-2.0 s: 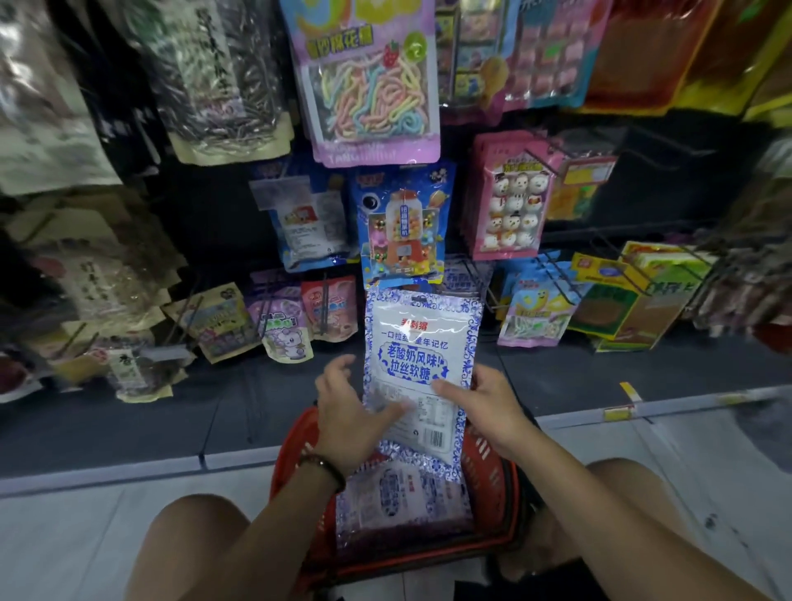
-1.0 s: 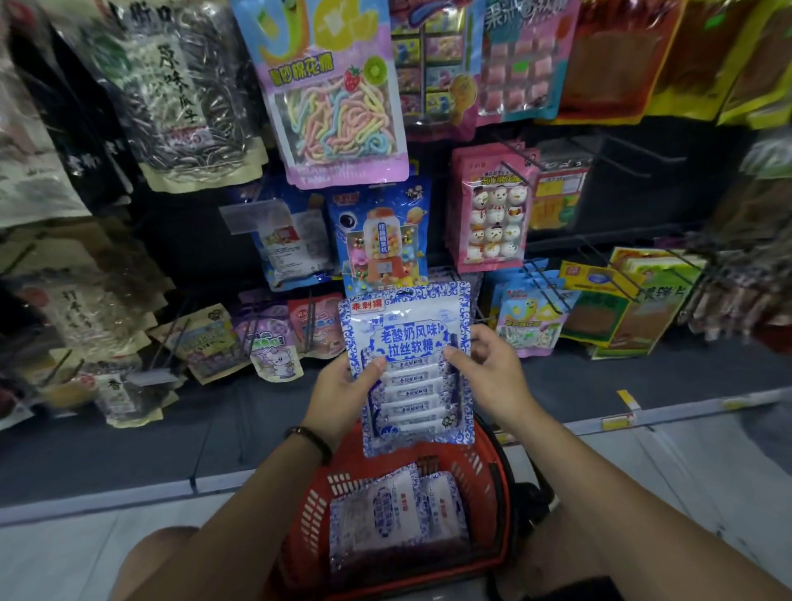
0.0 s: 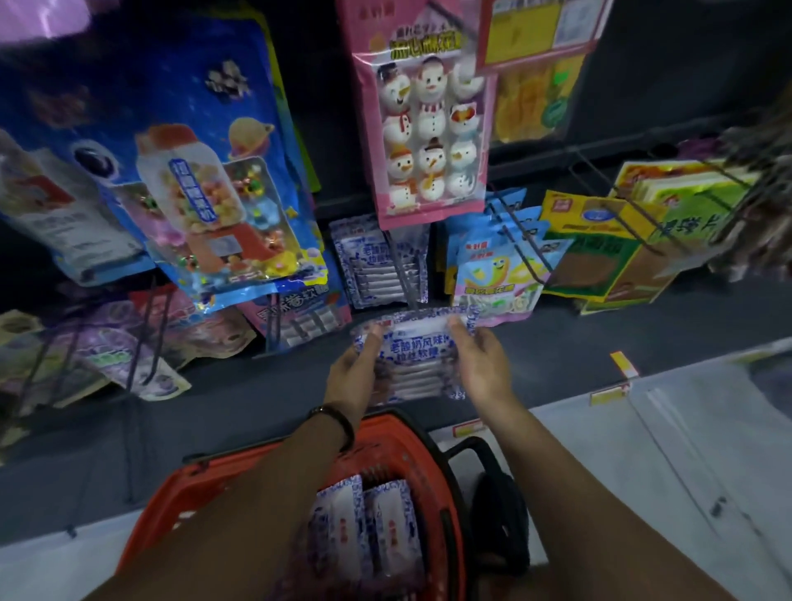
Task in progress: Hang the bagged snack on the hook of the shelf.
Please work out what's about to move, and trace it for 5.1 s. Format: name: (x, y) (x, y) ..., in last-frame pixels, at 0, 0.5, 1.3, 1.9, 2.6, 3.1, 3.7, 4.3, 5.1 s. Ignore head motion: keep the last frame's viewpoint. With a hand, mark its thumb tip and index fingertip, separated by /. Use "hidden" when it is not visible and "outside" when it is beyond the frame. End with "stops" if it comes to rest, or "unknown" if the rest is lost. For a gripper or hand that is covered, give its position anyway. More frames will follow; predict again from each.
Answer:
blue-and-white candy bag: (416, 358) (410, 341) (392, 295) (392, 283) stops
blue-and-white candy bag: (332, 539) (332, 539) (332, 539) (318, 549) (318, 544) (323, 514) (304, 486) (279, 462) (353, 388)
left hand: (383, 333)/(387, 356) (371, 304)/(382, 340) (340, 285)/(354, 310) (231, 577)/(241, 570) (231, 565)/(229, 576) (230, 573)/(234, 497) (153, 573)/(147, 528) (169, 587)/(179, 517) (250, 432)/(259, 456)
right hand: (452, 315)/(458, 329) (448, 303)/(458, 312) (395, 362)/(403, 376) (338, 521)/(348, 539) (315, 561)/(321, 559) (310, 561)/(294, 544) (297, 551)/(294, 514) (170, 591)/(151, 576) (396, 394)/(402, 403)

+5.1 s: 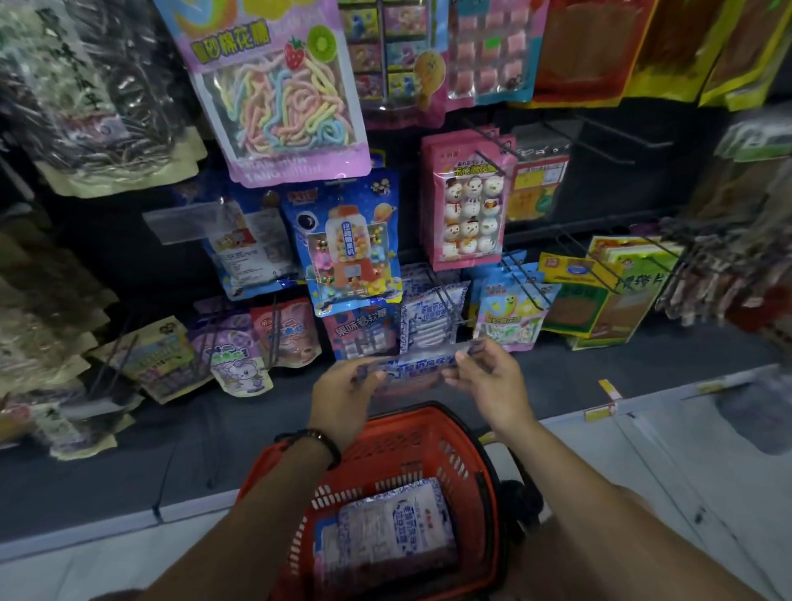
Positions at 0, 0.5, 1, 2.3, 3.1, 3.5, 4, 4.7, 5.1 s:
blue-and-white candy bag: (417, 372) (444, 362) (454, 357) (441, 335) (437, 326) stops
blue-and-white candy bag: (394, 533) (394, 533) (394, 533) (394, 533) (386, 524) (389, 527) (388, 529) (382, 483) (367, 452)
left hand: (378, 371)/(382, 386) (430, 353)/(424, 376) (431, 333)/(434, 349) (418, 305)/(418, 330) (348, 520)/(354, 517) (353, 517)/(353, 517) (351, 512)/(352, 512) (350, 480)/(349, 450) (333, 422)/(337, 408)
right hand: (460, 356)/(463, 361) (482, 337)/(484, 348) (486, 324)/(492, 342) (453, 356)/(453, 363) (419, 507)/(428, 506) (421, 506)/(444, 516) (424, 523)/(437, 523) (388, 437)/(382, 446) (401, 400)/(404, 392)

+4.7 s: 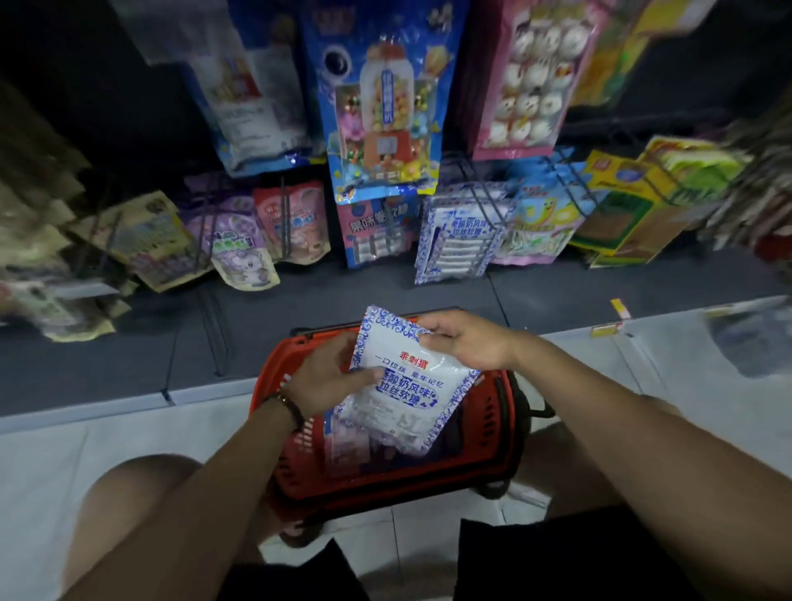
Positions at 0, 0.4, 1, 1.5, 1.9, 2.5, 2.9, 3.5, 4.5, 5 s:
blue-and-white candy bag: (403, 383) (400, 358) (398, 294) (437, 331) (474, 257) (481, 270) (482, 260) (468, 247) (465, 238) (465, 238)
left hand: (379, 378)/(375, 350) (373, 319)/(377, 305) (408, 351)/(399, 314) (408, 302)/(412, 274) (445, 250)/(447, 260) (463, 250)/(464, 265) (477, 221)/(456, 252) (452, 217)/(452, 230) (358, 400)/(360, 400) (355, 389)/(355, 391)
right hand: (420, 340)/(412, 348) (449, 300)/(449, 293) (396, 316)/(401, 312) (487, 258)/(521, 280) (532, 225)/(519, 237) (520, 234)/(517, 251) (523, 213)/(517, 228) (501, 237)/(509, 239) (412, 425)/(422, 408) (391, 420)/(392, 423)

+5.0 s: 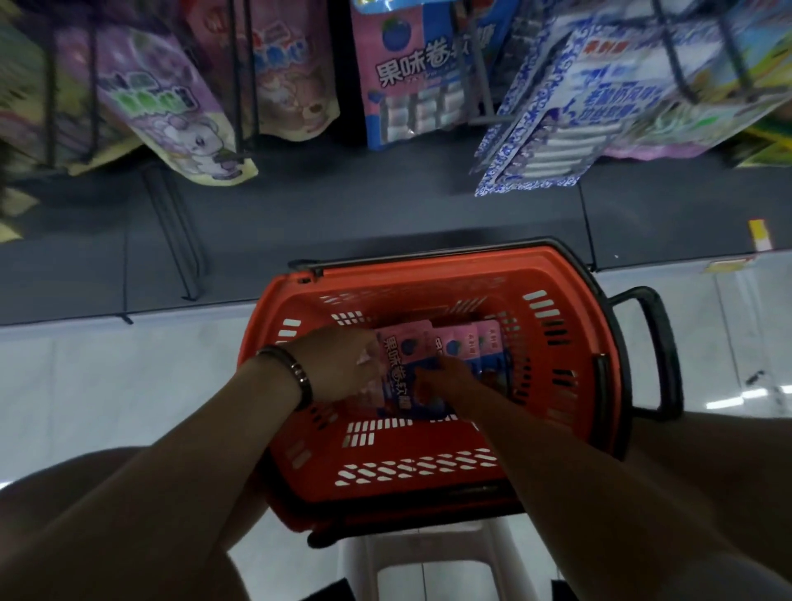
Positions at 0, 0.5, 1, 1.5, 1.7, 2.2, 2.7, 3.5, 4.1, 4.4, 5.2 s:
pink-and-blue candy bag: (396, 369) (434, 356) (455, 355) (524, 334) (502, 359) (503, 335) (496, 208) (474, 152) (466, 106) stops
pink-and-blue candy bag: (458, 346) (458, 346) (458, 346) (458, 346) (458, 346) (458, 346) (458, 346) (458, 346) (458, 346) (458, 346) (420, 368)
left hand: (380, 363)/(379, 360) (388, 392)/(382, 342) (388, 397)/(399, 354) outside/(582, 485) (454, 458)/(486, 428) (418, 341)/(466, 356) (439, 217)/(424, 222) (423, 113)/(433, 113) (411, 55)/(392, 72) (404, 201)/(398, 200) (398, 351)/(388, 348)
right hand: (421, 375)/(421, 375) (466, 370)/(451, 374) (574, 428)/(555, 383) (537, 482)/(537, 425) (556, 459)/(596, 387) (641, 274)/(688, 319) (576, 182)/(555, 180) (529, 104)/(519, 122) (496, 202)/(487, 207) (486, 315)/(482, 324) (458, 392)/(463, 384)

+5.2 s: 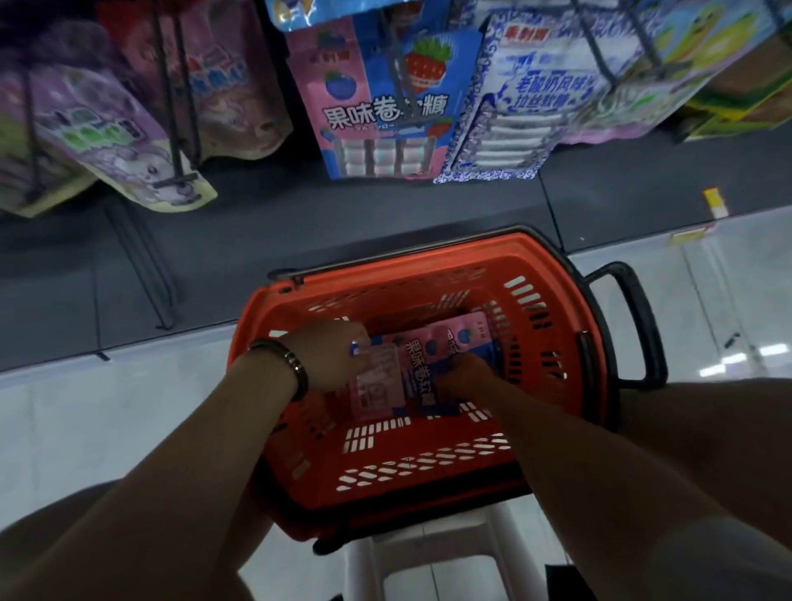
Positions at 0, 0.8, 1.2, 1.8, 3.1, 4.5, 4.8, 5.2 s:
pink-and-blue candy bag: (406, 369) (441, 392) (465, 401) (495, 433) (482, 229) (415, 95) (402, 134) (402, 134)
pink-and-blue candy bag: (476, 337) (476, 337) (476, 337) (476, 337) (476, 337) (476, 337) (476, 337) (436, 366)
left hand: (374, 354)/(365, 352) (377, 421)/(396, 384) (385, 407)/(402, 375) (578, 511)/(466, 409) (360, 218)/(364, 225) (321, 93)/(356, 116) (366, 225)/(354, 211) (397, 361)/(396, 348)
right hand: (443, 388)/(449, 380) (472, 371)/(453, 401) (595, 371)/(588, 323) (532, 499)/(543, 476) (539, 174)/(532, 159) (452, 74)/(453, 102) (499, 191)/(509, 195) (459, 367)/(475, 350)

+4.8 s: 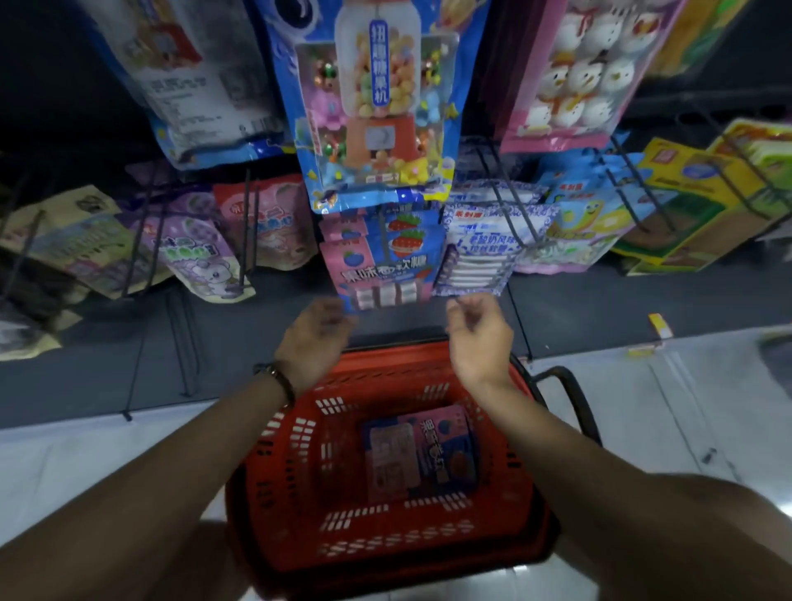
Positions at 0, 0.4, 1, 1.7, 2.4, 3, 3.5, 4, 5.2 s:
pink-and-blue candy bag: (420, 455) (415, 450) (410, 449) (400, 421) (381, 370) (381, 311) (381, 337) (389, 298) (385, 282)
left hand: (354, 320)/(348, 310) (370, 429)/(372, 420) (369, 423)/(370, 420) (361, 445)/(370, 396) (323, 395)/(323, 373) (407, 438)/(386, 406) (313, 382)/(324, 351) (333, 318)/(322, 341) (352, 249)/(353, 250)
right hand: (451, 303)/(458, 306) (433, 450)/(450, 437) (434, 441)/(445, 437) (423, 423)/(413, 430) (442, 372)/(430, 362) (362, 398)/(372, 397) (450, 341)/(451, 335) (436, 308)/(445, 308) (416, 238)/(416, 256)

